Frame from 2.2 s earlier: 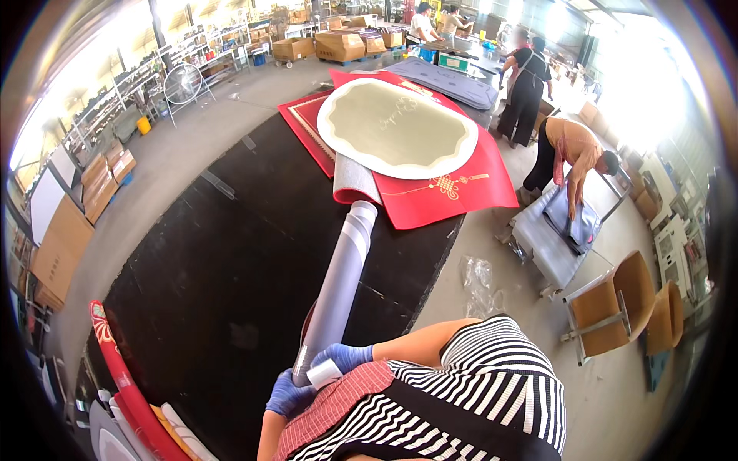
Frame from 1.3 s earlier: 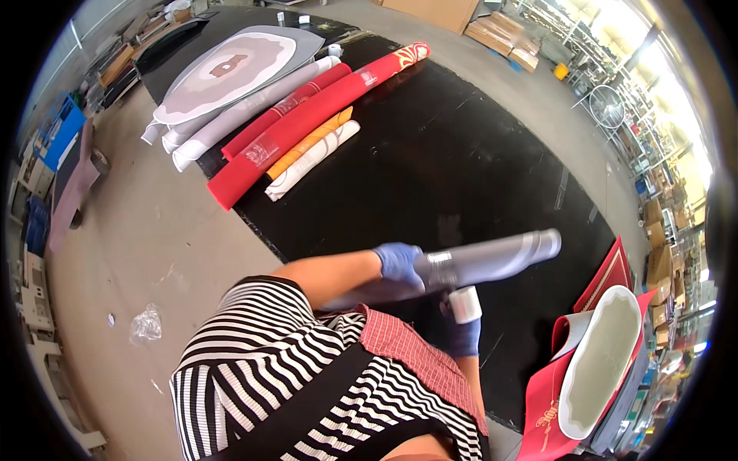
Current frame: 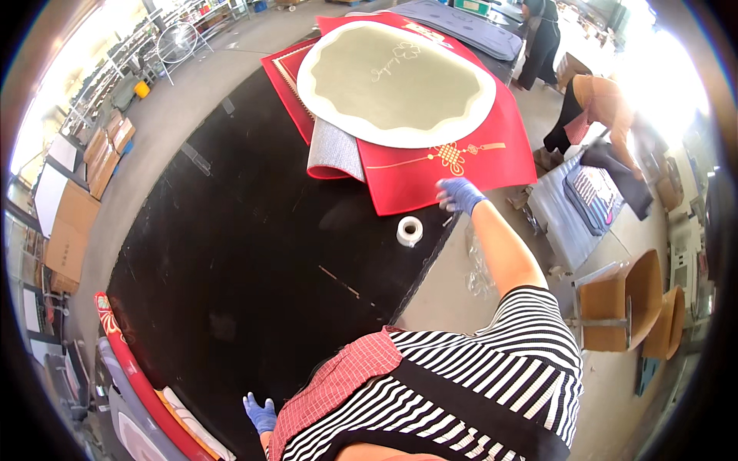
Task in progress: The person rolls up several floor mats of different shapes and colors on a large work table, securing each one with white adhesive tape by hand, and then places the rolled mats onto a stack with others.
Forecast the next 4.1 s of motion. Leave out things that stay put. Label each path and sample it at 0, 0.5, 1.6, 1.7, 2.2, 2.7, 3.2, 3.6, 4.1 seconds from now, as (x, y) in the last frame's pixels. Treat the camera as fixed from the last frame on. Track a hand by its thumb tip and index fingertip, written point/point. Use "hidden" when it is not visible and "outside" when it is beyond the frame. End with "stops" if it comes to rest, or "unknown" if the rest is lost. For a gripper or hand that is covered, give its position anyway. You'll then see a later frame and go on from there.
oval green mat with white border and gray backing: (397, 84) (396, 83) (207, 278) (228, 330) (213, 317) (210, 309) (204, 284) (208, 303) (224, 310)
left hand: (267, 399)/(248, 393) (283, 424)/(267, 423) (182, 401)/(185, 387) (219, 407)/(223, 401) (270, 368)/(247, 365) (266, 333)/(242, 325) (291, 306)/(274, 295) (289, 309)/(255, 289) (210, 319)/(204, 310)
right hand: (438, 181)/(440, 187) (460, 123)/(454, 128) (315, 329)/(308, 336) (319, 314)/(312, 326) (347, 337)/(310, 323) (347, 328)/(319, 309) (343, 320)/(328, 303) (331, 322)/(323, 319) (312, 283)/(314, 281)

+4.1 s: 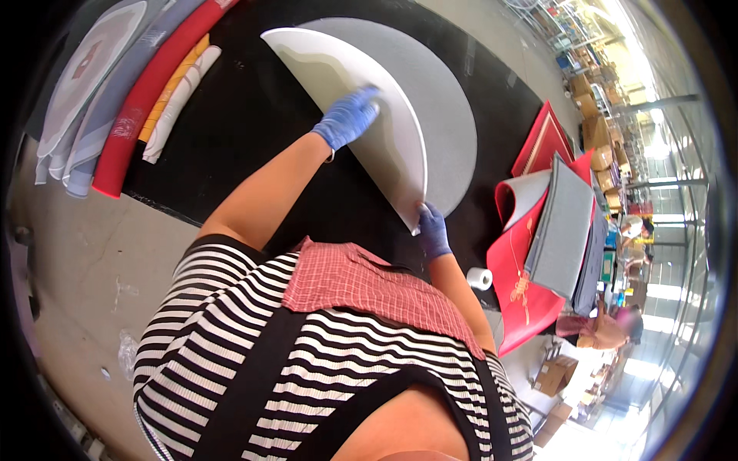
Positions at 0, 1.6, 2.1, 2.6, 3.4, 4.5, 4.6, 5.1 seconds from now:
oval green mat with white border and gray backing: (381, 121) (376, 130) (388, 126) (382, 130) (395, 141) (392, 122) (402, 123) (394, 107)
left hand: (366, 106)/(372, 96) (280, 160)/(288, 166) (357, 193)/(385, 165) (338, 211)/(345, 194) (336, 209)/(354, 191) (358, 161)/(359, 148) (364, 160)/(369, 143) (370, 140)/(374, 125)
right hand: (418, 205)/(412, 203) (394, 227)/(395, 220) (407, 201)/(405, 200) (359, 222)/(366, 206) (353, 202)/(362, 202) (375, 180)/(382, 169) (383, 174)/(388, 166) (389, 160)/(394, 144)

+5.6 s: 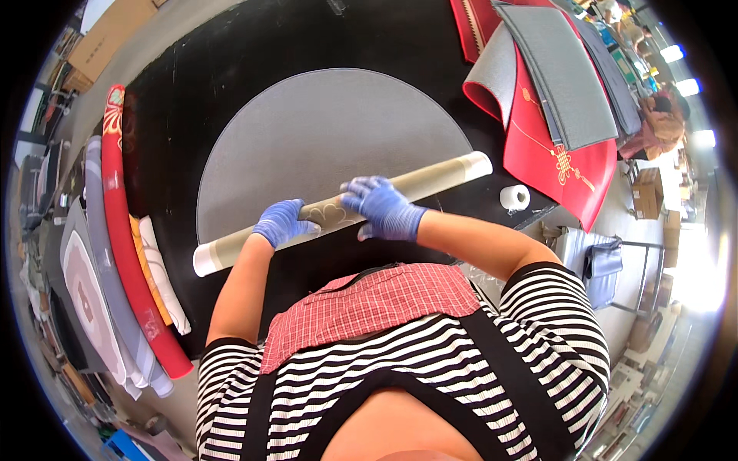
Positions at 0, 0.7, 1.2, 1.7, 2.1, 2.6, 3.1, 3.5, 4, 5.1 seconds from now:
white tape roll: (514, 198) (514, 198) (514, 198) (514, 198) (514, 198) (511, 202) (480, 163) (322, 185) (336, 175) (359, 190)
oval green mat with white border and gray backing: (331, 173) (325, 138) (352, 204) (319, 182) (325, 163) (353, 210) (334, 206) (353, 204) (351, 206) (341, 221)
left hand: (320, 231)/(302, 213) (294, 175)/(282, 156) (332, 251)/(320, 224) (339, 209)/(321, 171) (330, 185)/(322, 155) (321, 247)/(317, 208) (312, 243)/(305, 207) (319, 231)/(314, 197) (310, 190)/(311, 191) (326, 205)/(327, 201)
right hand: (360, 226)/(347, 199) (332, 182)/(320, 151) (365, 240)/(358, 212) (342, 150)/(349, 150) (371, 136)/(380, 139) (514, 182)/(512, 184) (457, 168)/(458, 151) (326, 193)/(325, 183) (330, 177)/(332, 167) (351, 194)/(352, 178)

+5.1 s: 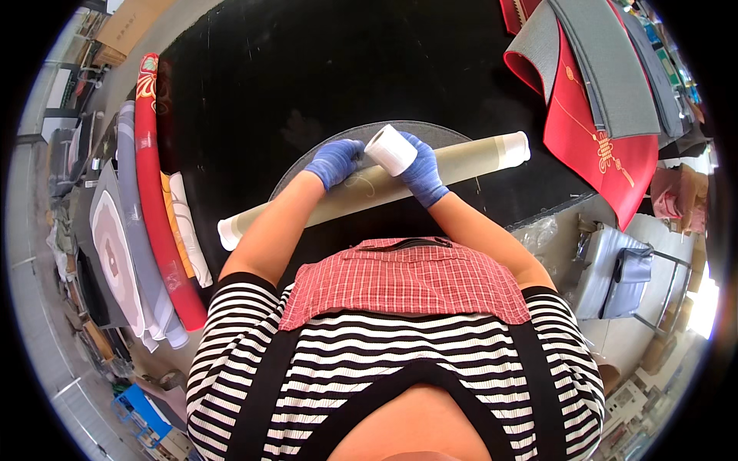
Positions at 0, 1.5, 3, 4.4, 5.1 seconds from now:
white tape roll: (390, 150) (329, 99) (364, 197) (350, 169) (344, 163)
oval green mat with white border and gray backing: (371, 182) (297, 114) (297, 229) (295, 220) (291, 212)
left hand: (357, 166)/(359, 162) (332, 128)/(323, 102) (365, 198)/(350, 173) (357, 190)/(331, 161) (355, 195)/(328, 157)
right hand: (382, 154)/(384, 139) (342, 100)/(340, 87) (375, 185)/(371, 174) (363, 147)/(355, 141) (356, 150)/(351, 142)

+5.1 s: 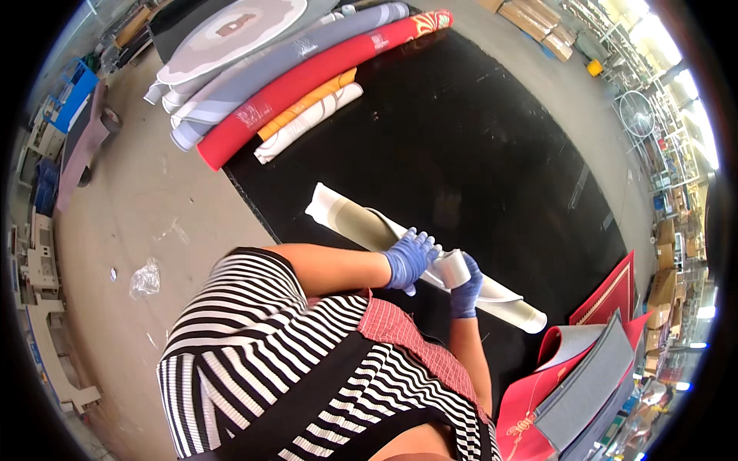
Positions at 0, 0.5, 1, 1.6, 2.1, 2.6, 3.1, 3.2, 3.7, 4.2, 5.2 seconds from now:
white tape roll: (452, 269) (418, 312) (463, 365) (486, 387) stops
oval green mat with white border and gray backing: (424, 259) (431, 208) (302, 16) (333, 18) stops
rectangular blue mat with gray backing: (588, 386) (588, 386) (588, 386) (588, 386) (588, 386) (602, 381) (657, 330) (663, 274) (457, 191) (473, 224) (478, 225)
rectangular blue mat with gray backing: hidden hidden hidden hidden hidden (565, 396) (621, 401) (644, 317) hidden hidden (447, 332)
left hand: (415, 279)/(436, 244) (423, 220)/(436, 194) (246, 38)/(247, 21) (338, 164)/(340, 154) (347, 238)/(350, 222) (328, 252)/(332, 238) (402, 234)/(399, 232) (425, 208)/(436, 227) (360, 200)/(371, 197) (402, 203)/(407, 180) (398, 180)/(398, 161)
right hand: (452, 264)/(454, 255) (415, 309)/(424, 302) (459, 366)/(456, 369) (482, 379)/(469, 382) (521, 409)/(519, 407) (577, 417)/(573, 418) (645, 296)/(641, 296) (608, 254)/(599, 261) (444, 304)/(437, 306) (456, 345)/(457, 345) (523, 314)/(522, 310)

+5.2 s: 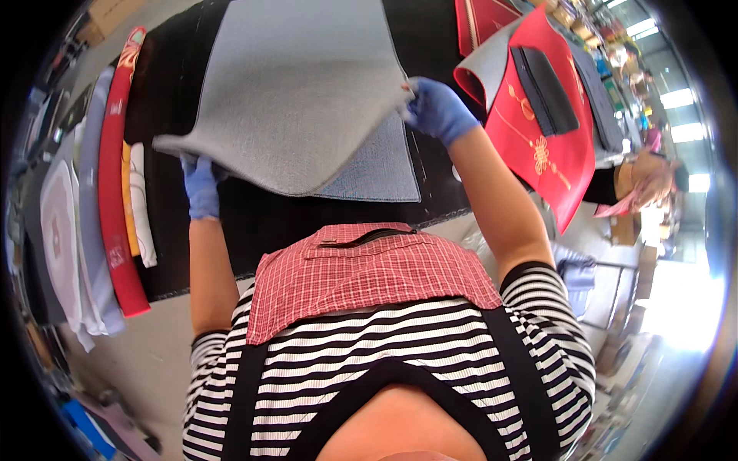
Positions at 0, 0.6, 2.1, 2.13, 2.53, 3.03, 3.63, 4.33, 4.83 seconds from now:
rectangular blue mat with gray backing: (294, 92) (263, 82) (238, 117) (240, 115) (252, 107) (296, 92) (295, 101) (283, 30) (274, 46)
left hand: (208, 150)/(197, 142) (216, 200)/(214, 193) (175, 206)/(182, 204) (176, 206)/(182, 204) (213, 175)/(203, 184) (227, 145)/(220, 145) (215, 155)/(205, 152) (184, 58)/(176, 57) (201, 107)/(194, 109)
right hand: (403, 90)/(398, 89) (381, 22)/(379, 31) (368, 111)/(379, 116) (363, 114)/(374, 120) (378, 81)/(374, 87) (312, 192)/(316, 208) (408, 110)/(421, 103) (372, 9)/(386, 7) (383, 55)/(394, 53)

